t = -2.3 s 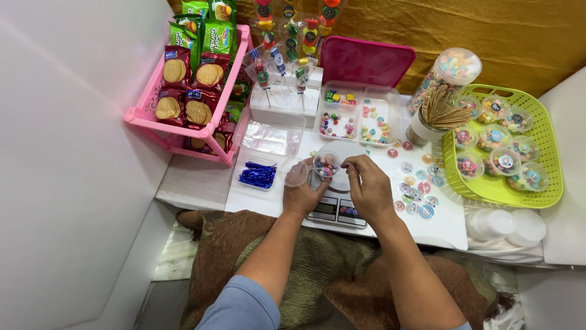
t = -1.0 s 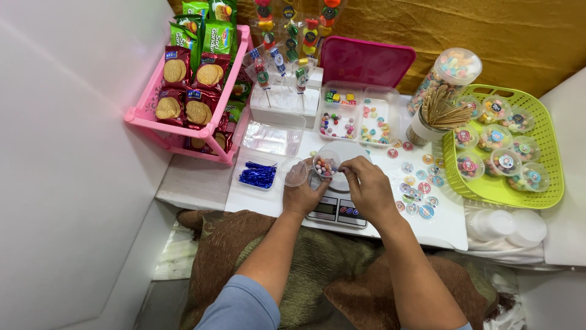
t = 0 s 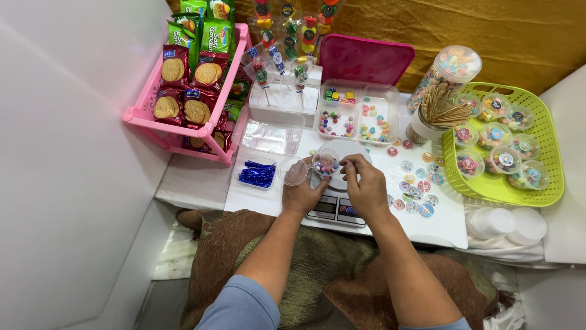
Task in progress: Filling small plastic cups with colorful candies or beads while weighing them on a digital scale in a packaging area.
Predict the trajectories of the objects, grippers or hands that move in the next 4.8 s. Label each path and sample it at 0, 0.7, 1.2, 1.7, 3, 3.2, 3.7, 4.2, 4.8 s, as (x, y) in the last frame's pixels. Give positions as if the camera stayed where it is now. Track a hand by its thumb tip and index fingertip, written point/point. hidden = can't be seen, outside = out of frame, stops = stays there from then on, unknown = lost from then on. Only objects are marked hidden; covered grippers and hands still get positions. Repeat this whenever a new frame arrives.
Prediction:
small clear plastic spoon: (336, 162) (333, 166) (336, 169) (335, 166) (336, 163) (351, 151) (357, 123) (348, 116) (350, 121)
right hand: (349, 161)/(341, 164) (345, 168)/(339, 169) (344, 170)/(340, 174) (346, 163)/(338, 169) (347, 159)/(340, 166) (371, 149)/(358, 153) (370, 126)/(363, 121) (367, 114)/(358, 113) (373, 119)/(363, 115)

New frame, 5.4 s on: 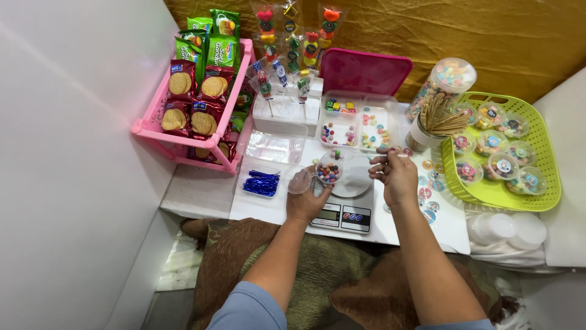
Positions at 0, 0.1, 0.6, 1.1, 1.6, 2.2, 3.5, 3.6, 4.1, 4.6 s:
clear plastic candy cup with hinged lid: (328, 171) (328, 172) (328, 175) (333, 183) (335, 193) (337, 199) (339, 188) (339, 185) (337, 179) (338, 176)
small clear plastic spoon: (361, 154) (363, 162) (358, 171) (348, 183) (351, 201) (351, 202) (352, 195) (352, 191) (350, 186) (345, 186)
left hand: (331, 187)/(318, 168) (331, 187)/(318, 168) (332, 189)/(318, 170) (335, 195)/(324, 171) (335, 202)/(323, 179) (333, 227)/(319, 193) (348, 195)/(333, 172) (346, 193)/(331, 172) (342, 192)/(328, 173) (344, 188)/(326, 175)
right hand: (394, 150)/(381, 152) (393, 159)/(380, 160) (383, 168)/(369, 171) (363, 183)/(354, 183) (369, 207)/(358, 200) (367, 210)/(357, 201) (365, 203)/(357, 196) (366, 196)/(358, 192) (360, 186)/(351, 186) (356, 189)/(348, 190)

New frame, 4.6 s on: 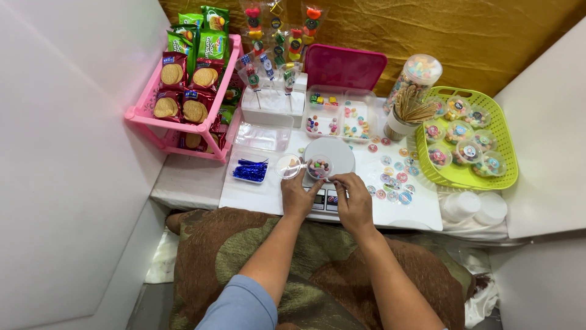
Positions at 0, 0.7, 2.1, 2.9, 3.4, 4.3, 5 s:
right hand: (337, 179)/(329, 180) (341, 174)/(331, 176) (337, 179)/(329, 181) (345, 177)/(335, 171) (347, 177)/(337, 172) (343, 180)/(335, 177) (339, 182)/(332, 178)

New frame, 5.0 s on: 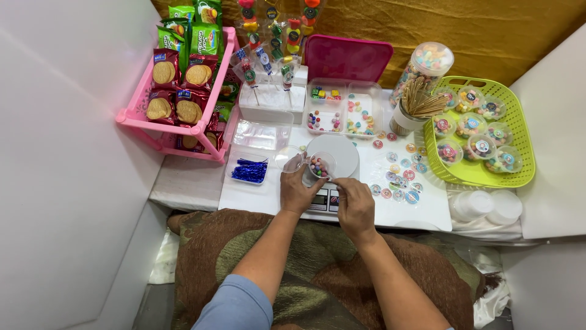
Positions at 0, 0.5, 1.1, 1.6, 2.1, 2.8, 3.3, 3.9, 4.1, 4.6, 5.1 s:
small clear plastic spoon: (327, 175) (322, 176) (327, 176) (328, 177) (338, 170) (327, 177) (335, 172) (325, 176) stops
right hand: (340, 185)/(333, 181) (328, 188)/(323, 185) (338, 184)/(330, 184) (344, 183)/(332, 184) (353, 180)/(343, 176) (339, 187)/(329, 183) (348, 182)/(338, 178) (338, 186)/(330, 182) (339, 188)/(331, 184) (340, 183)/(332, 179) (334, 186)/(329, 181)

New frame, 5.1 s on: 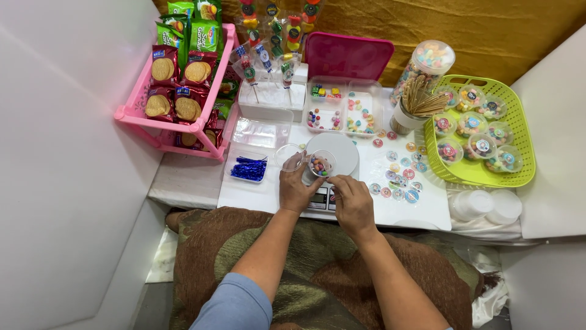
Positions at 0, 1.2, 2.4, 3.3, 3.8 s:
right hand: (334, 185)/(328, 179) (339, 182)/(332, 179) (346, 182)/(335, 182) (349, 180)/(339, 181) (343, 181)/(332, 182)

